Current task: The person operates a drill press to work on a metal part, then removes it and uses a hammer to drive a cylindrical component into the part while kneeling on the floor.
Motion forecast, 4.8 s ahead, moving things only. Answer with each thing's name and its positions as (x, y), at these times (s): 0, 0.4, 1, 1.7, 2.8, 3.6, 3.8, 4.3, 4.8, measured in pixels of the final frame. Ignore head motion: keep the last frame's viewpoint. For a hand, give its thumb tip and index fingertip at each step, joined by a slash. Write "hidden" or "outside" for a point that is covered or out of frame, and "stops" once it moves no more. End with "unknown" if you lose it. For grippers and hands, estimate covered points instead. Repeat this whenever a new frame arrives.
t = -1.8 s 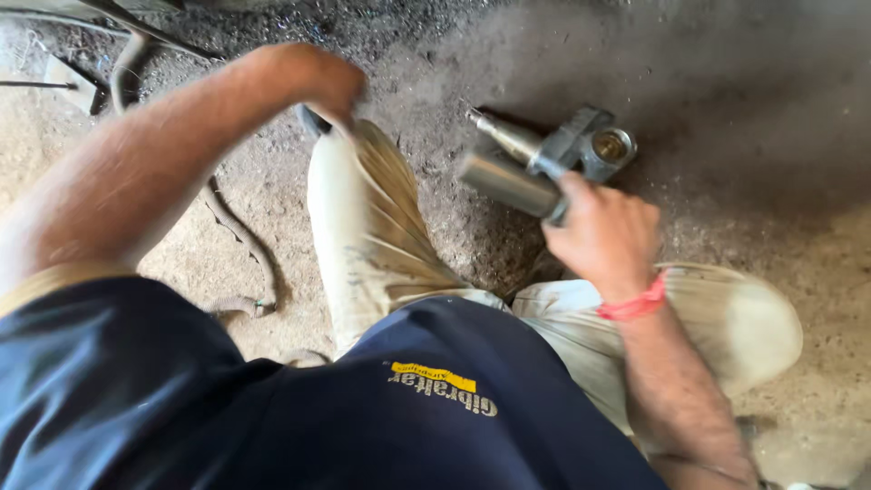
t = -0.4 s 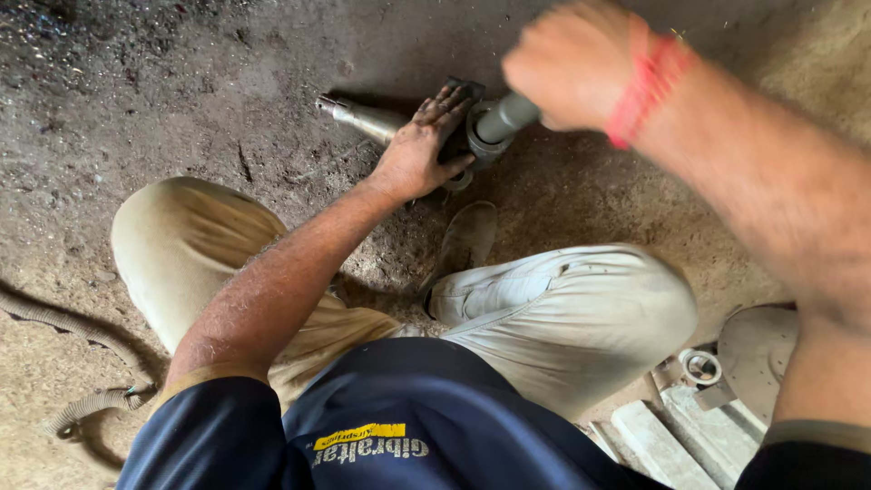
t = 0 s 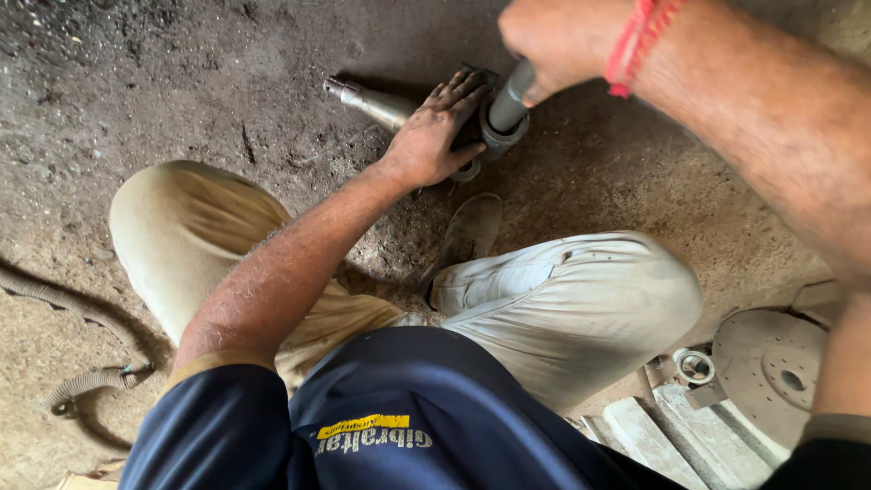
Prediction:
grey cylindrical steel pin: (514, 95) (515, 106) (537, 103) (459, 161) (451, 215) (482, 201) stops
steel steering knuckle with spindle: (442, 120) (446, 123) (445, 125) (422, 151) (453, 155) (448, 153) (450, 151) (452, 151) (445, 152)
left hand: (483, 148)/(486, 78) (503, 147)/(495, 73) (541, 136)/(511, 96) (479, 193)/(464, 140) (480, 212)/(479, 206) (479, 211)/(476, 201) stops
right hand: (530, 101)/(546, 59) (501, 104)/(538, 55) (461, 45)/(480, 54) (427, 165)/(439, 151) (450, 190)/(468, 218) (463, 191)/(491, 202) (461, 177)/(485, 189) (458, 188)/(474, 168) (459, 191)/(466, 175)

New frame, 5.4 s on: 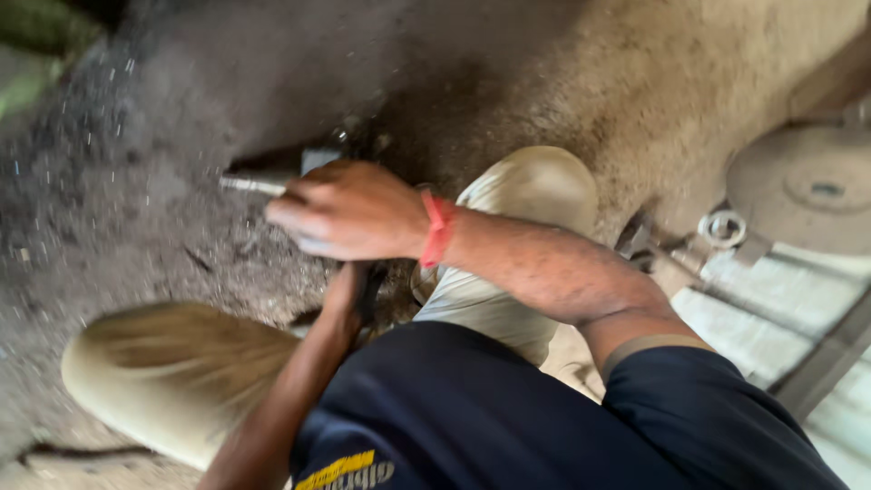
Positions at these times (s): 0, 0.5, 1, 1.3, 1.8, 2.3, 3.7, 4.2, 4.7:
grey cylindrical steel pin: (304, 170) (283, 153) (265, 133) (259, 173) (268, 166) (284, 184) (382, 112) stops
short sledgehammer with metal handle: (656, 248) (656, 248) (656, 248) (656, 248) (644, 246) (626, 234) (372, 84) (379, 81) (384, 85)
left hand: (367, 240)/(377, 242) (349, 144)/(305, 125) (335, 135)/(301, 120) (312, 161)/(279, 142) (309, 155)/(280, 146) (327, 169)/(309, 160) (392, 140)/(371, 121) stops
right hand: (300, 228)/(292, 218) (569, 93)/(571, 95) (605, 251)/(613, 245) (627, 251)/(643, 239) (628, 256)/(646, 239) (597, 230)/(602, 214) (407, 110)/(408, 88) (424, 111)/(432, 103) (428, 113)/(446, 107)

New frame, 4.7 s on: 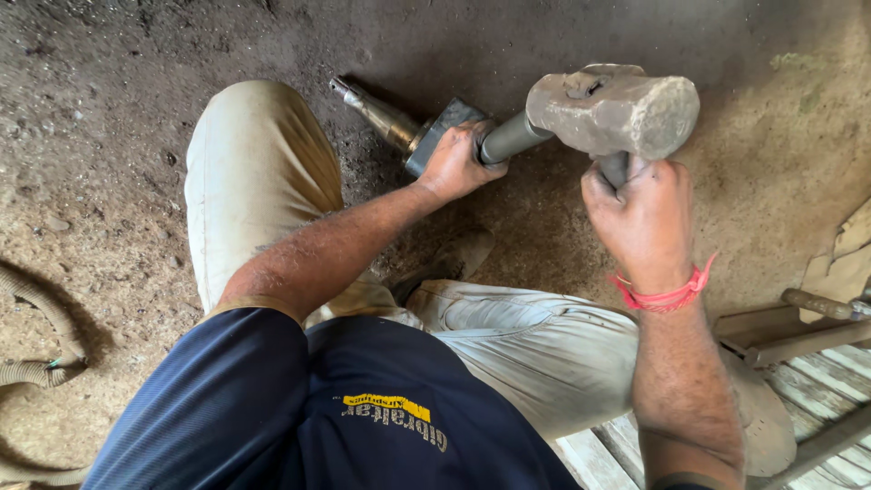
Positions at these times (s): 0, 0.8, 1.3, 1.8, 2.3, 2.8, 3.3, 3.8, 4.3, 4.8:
short sledgehammer with metal handle: (611, 125) (612, 125) (605, 129) (604, 134) (616, 132) (608, 114) (665, 114) (592, 128) (599, 131) (744, 132)
left hand: (503, 164)/(497, 137) (502, 164)/(494, 139) (505, 163)/(498, 133) (508, 165)/(499, 137) (508, 164)/(499, 136) (499, 174)/(483, 121) (500, 169)/(490, 135) (497, 169)/(486, 132) stops
right hand: (597, 166)/(613, 171) (597, 170)/(614, 172) (587, 168)/(598, 159) (591, 179)/(609, 172) (596, 171)/(604, 154) (592, 165)/(605, 150) (624, 156)/(646, 157) (584, 164)/(596, 166) (595, 169)/(610, 177) (663, 155)/(676, 143)

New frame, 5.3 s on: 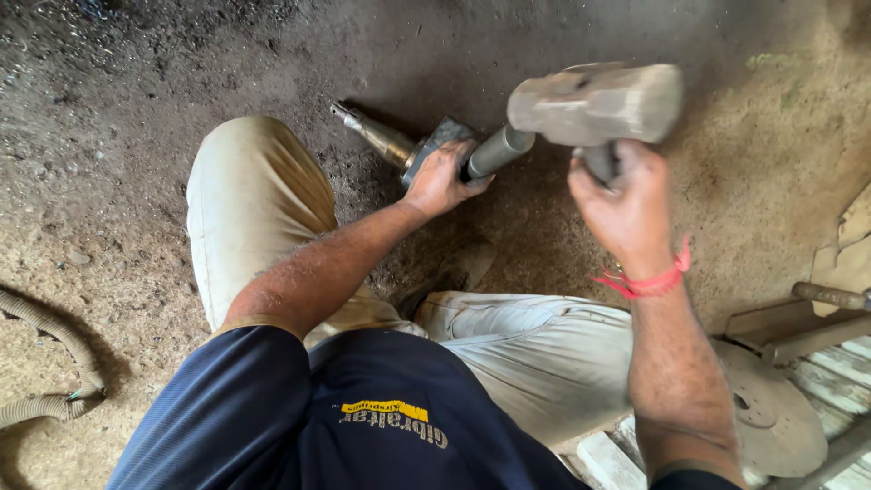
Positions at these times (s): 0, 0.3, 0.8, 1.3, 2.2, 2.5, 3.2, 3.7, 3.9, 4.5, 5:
short sledgehammer with metal handle: (595, 117) (579, 132) (621, 118) (793, 99) (667, 105) (588, 113) (616, 106) (571, 136) (700, 90) (581, 121) (610, 177)
right hand: (582, 157)/(599, 155) (579, 171)/(582, 173) (587, 158)/(597, 143) (737, 157)/(730, 145) (607, 159)/(617, 171) (586, 163)/(599, 160) (598, 144)/(614, 156) (570, 178)/(580, 167) (651, 142)/(659, 123) (575, 161)/(589, 157) (633, 216)/(641, 199)

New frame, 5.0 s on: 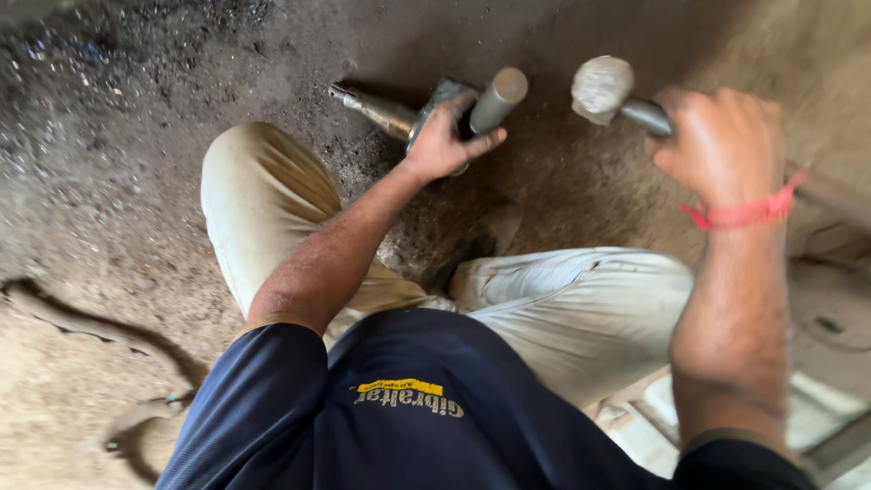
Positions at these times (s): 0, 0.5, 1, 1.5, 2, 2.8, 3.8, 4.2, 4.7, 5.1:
grey cylindrical steel pin: (497, 102) (489, 92) (514, 33) (513, 54) (513, 47) (507, 49) (499, 101) (505, 105) (507, 109) (512, 104)
steel steering knuckle with spindle: (430, 122) (440, 122) (452, 110) (449, 110) (446, 110) (446, 107) (434, 120) stops
short sledgehammer with metal handle: (629, 103) (588, 170) (567, 147) (567, 147) (567, 147) (563, 150) (703, 31) outside (565, 93) (809, 174)
left hand: (502, 140)/(475, 92) (505, 123)/(478, 77) (523, 56)/(492, 15) (473, 163)/(481, 161) (470, 141)/(472, 132) (477, 129)/(481, 124) (513, 122)/(497, 99) (512, 132)/(501, 99) (512, 131)/(503, 111) (513, 133)/(503, 110)
right hand: (660, 142)/(667, 121) (600, 179)/(605, 167) unknown

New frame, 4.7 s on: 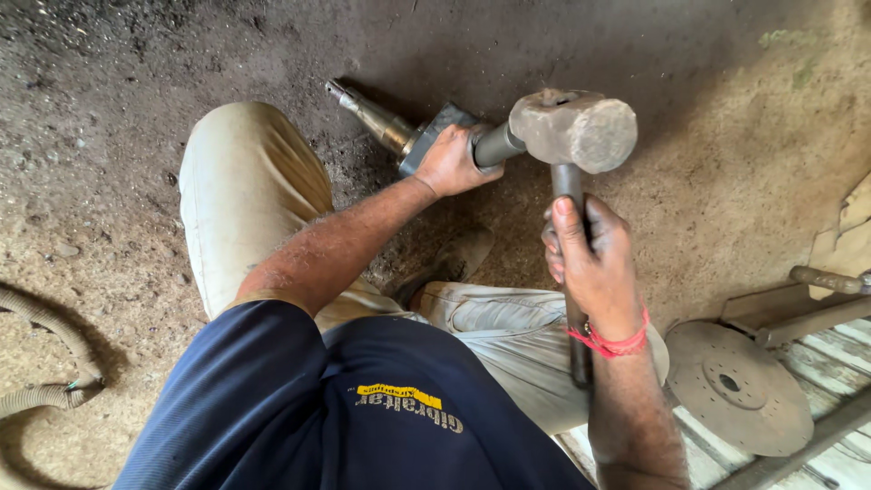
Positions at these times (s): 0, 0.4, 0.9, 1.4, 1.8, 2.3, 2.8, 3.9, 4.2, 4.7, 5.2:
short sledgehammer with metal handle: (570, 158) (771, 285) (606, 137) (569, 147) (678, 152) (733, 142) (572, 155) (621, 150) (585, 139) (567, 164) (716, 159)
right hand: (561, 202)/(550, 221) (847, 299)/(732, 255) (615, 190)/(579, 218) (570, 186)/(552, 221) (610, 200)/(585, 225) (714, 233)/(655, 250) (572, 193)/(552, 227) (593, 196)/(573, 228) (594, 190)/(566, 222) (591, 197)/(569, 229) (687, 227)/(628, 240)

